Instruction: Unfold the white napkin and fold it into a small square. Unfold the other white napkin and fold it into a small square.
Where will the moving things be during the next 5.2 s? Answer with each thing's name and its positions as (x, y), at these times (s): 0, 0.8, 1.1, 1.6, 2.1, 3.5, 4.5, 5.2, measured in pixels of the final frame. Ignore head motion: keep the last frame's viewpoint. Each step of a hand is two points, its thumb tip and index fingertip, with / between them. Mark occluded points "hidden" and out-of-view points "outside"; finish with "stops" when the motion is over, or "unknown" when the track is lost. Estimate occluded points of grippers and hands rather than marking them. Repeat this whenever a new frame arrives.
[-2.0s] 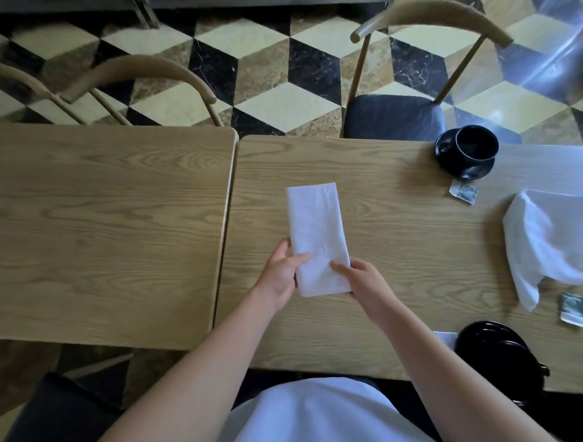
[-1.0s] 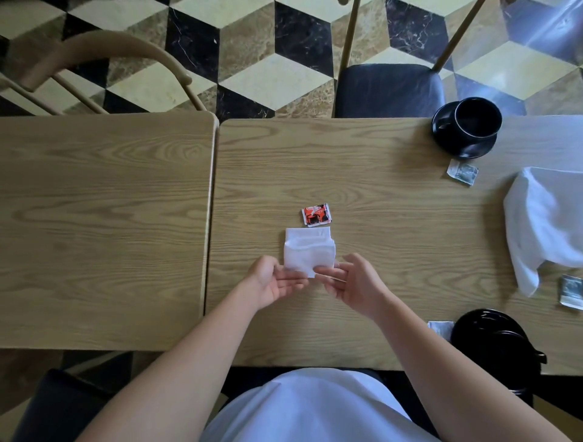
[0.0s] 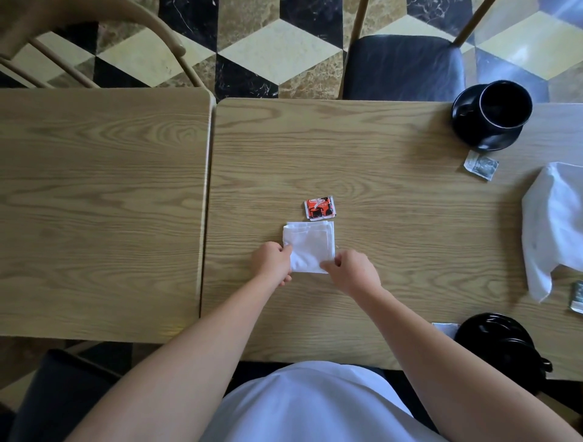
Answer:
white cloth napkin: (309, 247) (310, 248) (310, 248) (317, 256) (382, 326) (400, 337) stops
white cloth napkin: (555, 223) (555, 223) (555, 223) (555, 223) (555, 223) (555, 223) outside (315, 215)
left hand: (289, 243)/(287, 259) (294, 261)/(297, 231) (302, 248)/(296, 237) (304, 273)/(293, 277) (361, 349)/(357, 345) (536, 263)/(533, 262) outside (22, 143)/outside
right hand: (326, 264)/(341, 270) (315, 259)/(318, 235) (318, 253)/(321, 239) (329, 276)/(339, 283) (392, 357)/(394, 359) (573, 264)/(568, 273) outside outside

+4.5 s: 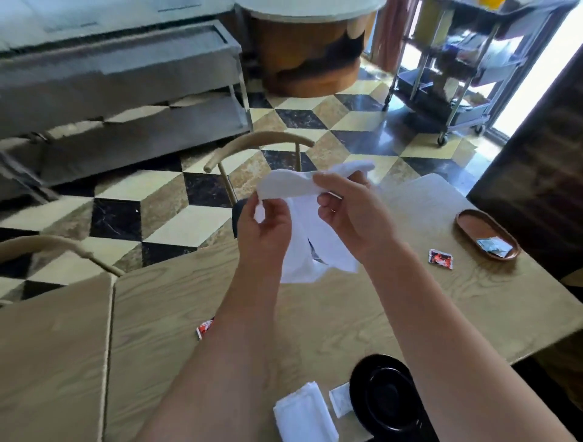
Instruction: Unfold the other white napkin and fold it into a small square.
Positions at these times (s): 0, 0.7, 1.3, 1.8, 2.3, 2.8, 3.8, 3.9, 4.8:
white cloth napkin: (308, 223) (139, 326) (171, 275) (165, 293) (206, 394) (195, 364) (205, 350) stops
left hand: (264, 195)/(272, 192) outside outside (4, 373)/(9, 369) outside (69, 427)/(63, 436) (104, 349)/(105, 348) (97, 349)/(107, 351) (117, 412)/(124, 427)
right hand: (313, 177)/(329, 177) (201, 260)/(207, 277) (227, 181)/(229, 186) (259, 291)/(262, 298) (302, 441)/(306, 438) (271, 323)/(271, 326) (260, 286)/(257, 288) (256, 285)/(255, 288) (265, 348)/(262, 355)

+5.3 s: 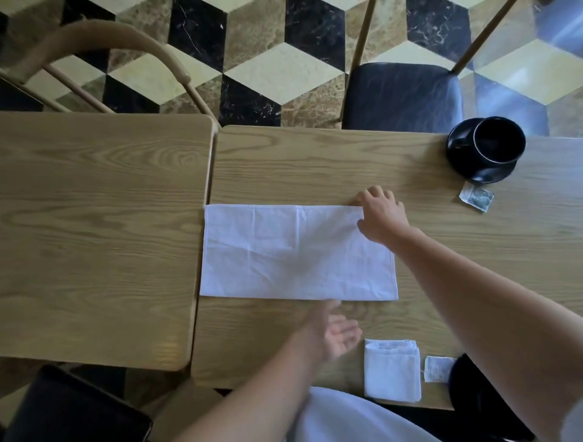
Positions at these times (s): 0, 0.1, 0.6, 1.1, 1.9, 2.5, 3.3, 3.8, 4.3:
white cloth napkin: (299, 252) (299, 253) (289, 262) (256, 336) (292, 245) (297, 293) (305, 238) stops
left hand: (343, 303)/(349, 318) (355, 299)/(359, 313) (304, 290)/(307, 281) (141, 322)/(168, 315) (210, 256)/(212, 220) (240, 367)/(252, 352) (262, 194)/(264, 206) (259, 197)/(254, 204) (289, 276)/(289, 281)
right hand: (365, 220)/(362, 202) (367, 219)/(370, 205) (347, 232)/(357, 233) (370, 270)/(408, 328) (380, 269)/(387, 284) (358, 362)/(344, 354) (345, 206)/(344, 210) (355, 214)/(362, 208) (308, 286)/(305, 285)

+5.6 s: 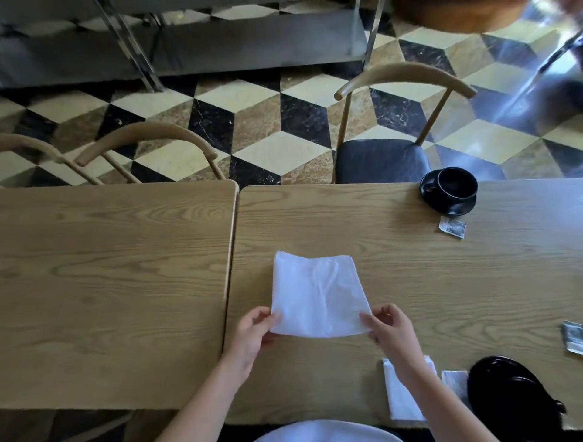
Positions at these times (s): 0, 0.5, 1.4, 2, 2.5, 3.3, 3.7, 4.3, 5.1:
white cloth napkin: (319, 296) (314, 333) (316, 315) (315, 320) (315, 318) (314, 322) (305, 339) (318, 298) (329, 328)
left hand: (279, 315)/(277, 316) (259, 360)/(274, 350) (273, 300)/(273, 310) (270, 309)/(268, 319) (303, 346)/(307, 337) (292, 347)/(286, 345) (314, 365)/(308, 375) (309, 315)/(309, 298) (313, 350)/(316, 340)
right hand: (361, 317)/(370, 320) (363, 359)/(356, 352) (354, 306)/(352, 308) (349, 304)/(351, 309) (312, 349)/(306, 341) (335, 311)/(335, 293) (322, 333)/(325, 318) (330, 299)/(335, 278) (353, 332)/(343, 327)

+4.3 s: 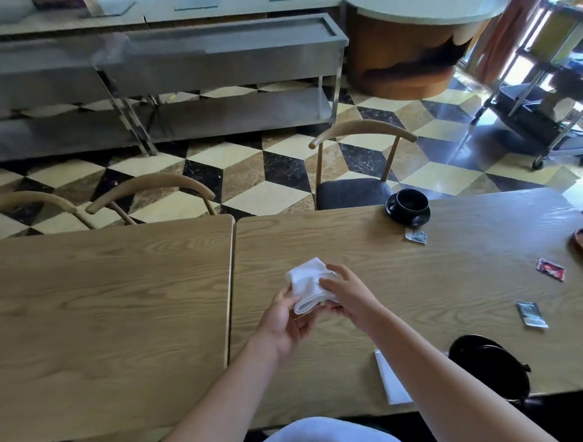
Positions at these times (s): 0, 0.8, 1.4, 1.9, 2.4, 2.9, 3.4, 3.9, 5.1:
white cloth napkin: (311, 284) (323, 314) (314, 320) (316, 314) (314, 317) (313, 310) (312, 315) (312, 315) (321, 306)
left hand: (304, 298)/(303, 286) (310, 330)/(312, 325) (292, 349)/(304, 348) (307, 310)/(309, 313) (296, 317)/(294, 321) (304, 314)/(297, 315) (307, 338)/(305, 333) (300, 322)/(295, 333) (322, 332)/(326, 325)
right hand: (320, 282)/(322, 268) (343, 317)/(335, 316) (334, 340)/(332, 335) (335, 342)/(324, 330) (328, 319)/(334, 328) (326, 303)/(332, 313) (315, 338)/(317, 333) (323, 322)/(333, 331) (324, 330)/(326, 326)

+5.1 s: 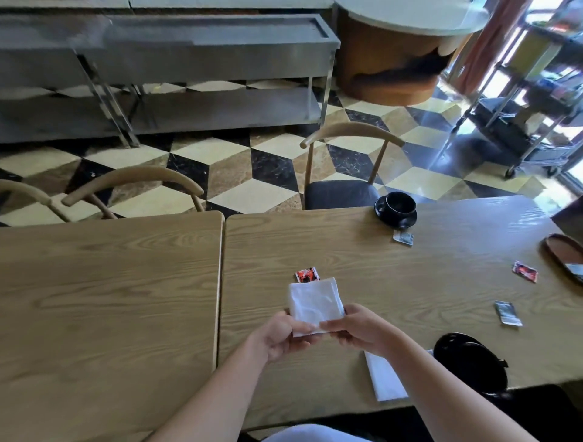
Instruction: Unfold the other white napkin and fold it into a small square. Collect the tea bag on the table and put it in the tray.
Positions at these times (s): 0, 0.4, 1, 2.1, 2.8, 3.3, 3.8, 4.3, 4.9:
white cloth napkin: (316, 305) (368, 291) (467, 232) (436, 209) stops
red and black tea bag packet: (307, 275) (307, 275) (307, 275) (307, 275) (307, 275) (307, 275) (311, 274) (336, 290) (377, 293)
silvery white tea bag packet: (424, 358) (424, 358) (424, 358) (424, 358) (424, 358) (422, 359) (420, 361) (417, 353) (396, 290)
left hand: (316, 331)/(319, 324) (352, 303)/(357, 307) (445, 237)/(446, 262) (436, 221)/(431, 222) (397, 284)/(399, 277) (337, 301)/(338, 298) (314, 276)/(306, 270) (342, 291)/(336, 290) (381, 289)/(383, 288)
right hand: (318, 329)/(320, 325) (374, 309)/(368, 308) (473, 241)/(463, 241) (448, 217)/(450, 219) (427, 281)/(423, 276) (376, 318)/(368, 317) (417, 352)/(411, 343) (419, 350)/(422, 346) (395, 288)/(401, 290)

